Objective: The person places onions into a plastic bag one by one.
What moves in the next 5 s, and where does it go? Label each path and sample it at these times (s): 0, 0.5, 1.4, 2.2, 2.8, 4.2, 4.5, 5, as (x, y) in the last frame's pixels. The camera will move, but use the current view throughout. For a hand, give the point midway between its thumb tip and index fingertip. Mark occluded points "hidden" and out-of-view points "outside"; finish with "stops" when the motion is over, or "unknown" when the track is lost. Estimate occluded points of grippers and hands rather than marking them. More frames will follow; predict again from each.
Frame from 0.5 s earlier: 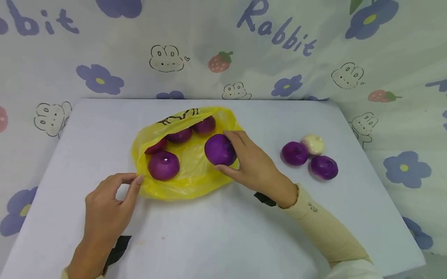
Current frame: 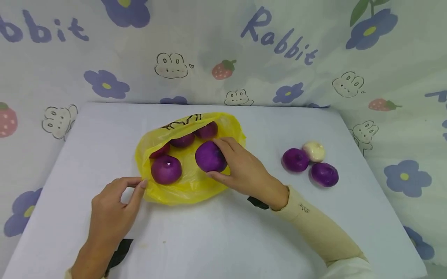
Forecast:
purple onion: (210, 157) (200, 158) (192, 157) stops
right hand: (203, 159) (191, 159) (185, 158) (192, 159) (199, 165) (246, 161) (257, 157) (269, 156)

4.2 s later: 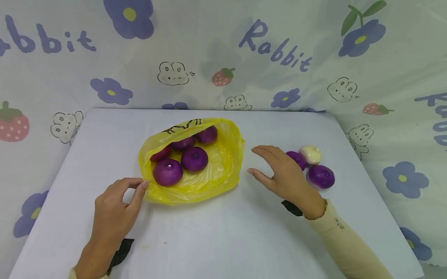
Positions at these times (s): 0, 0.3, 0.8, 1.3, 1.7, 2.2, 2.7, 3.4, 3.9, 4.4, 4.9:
purple onion: (296, 160) (296, 160) (296, 160) (296, 160) (296, 160) (287, 161) (286, 161) (285, 161) (280, 161) (269, 161) (250, 163)
right hand: (244, 163) (254, 159) (266, 159) (276, 159) (278, 160) (281, 161) (281, 163) (281, 163) (274, 163) (261, 164) (242, 168)

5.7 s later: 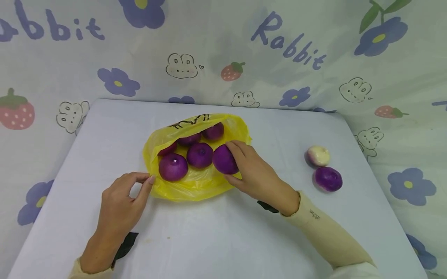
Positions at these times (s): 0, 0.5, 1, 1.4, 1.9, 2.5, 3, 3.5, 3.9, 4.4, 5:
purple onion: (226, 159) (222, 151) (223, 147) stops
right hand: (218, 162) (214, 153) (217, 150) (216, 150) (215, 149) (215, 149) (212, 154) (218, 164) (226, 176) (247, 180) (281, 177)

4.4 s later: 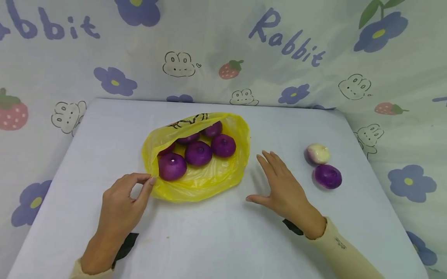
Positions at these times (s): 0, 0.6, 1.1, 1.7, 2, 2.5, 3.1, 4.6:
purple onion: (328, 177) (328, 177) (328, 177) (328, 177) (321, 174) (322, 174) (319, 177) (218, 174)
right hand: (246, 179) (280, 175) (308, 168) (315, 170) (318, 174) (318, 175) (314, 175) (209, 178)

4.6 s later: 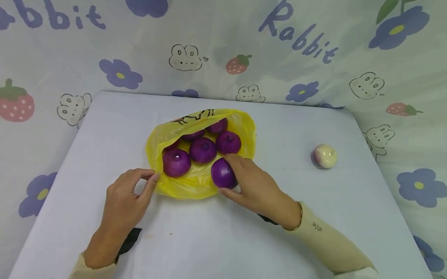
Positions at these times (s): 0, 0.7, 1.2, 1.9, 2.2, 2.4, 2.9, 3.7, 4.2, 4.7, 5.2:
purple onion: (225, 173) (208, 172) (201, 177) stops
right hand: (214, 176) (198, 175) (191, 181) (196, 179) (201, 179) (208, 180) (235, 174) (287, 159) (311, 154) (319, 152) (321, 152)

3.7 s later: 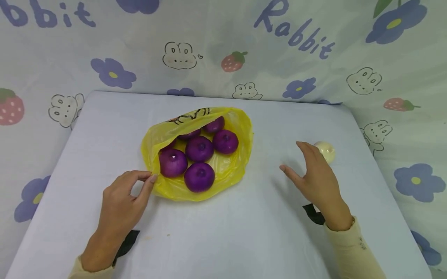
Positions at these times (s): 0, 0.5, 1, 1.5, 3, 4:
white onion: (325, 151) (325, 151) (325, 151) (321, 151) (322, 151) (305, 152)
right hand: (284, 157) (309, 151) (317, 150) (319, 150) (317, 151) (301, 153)

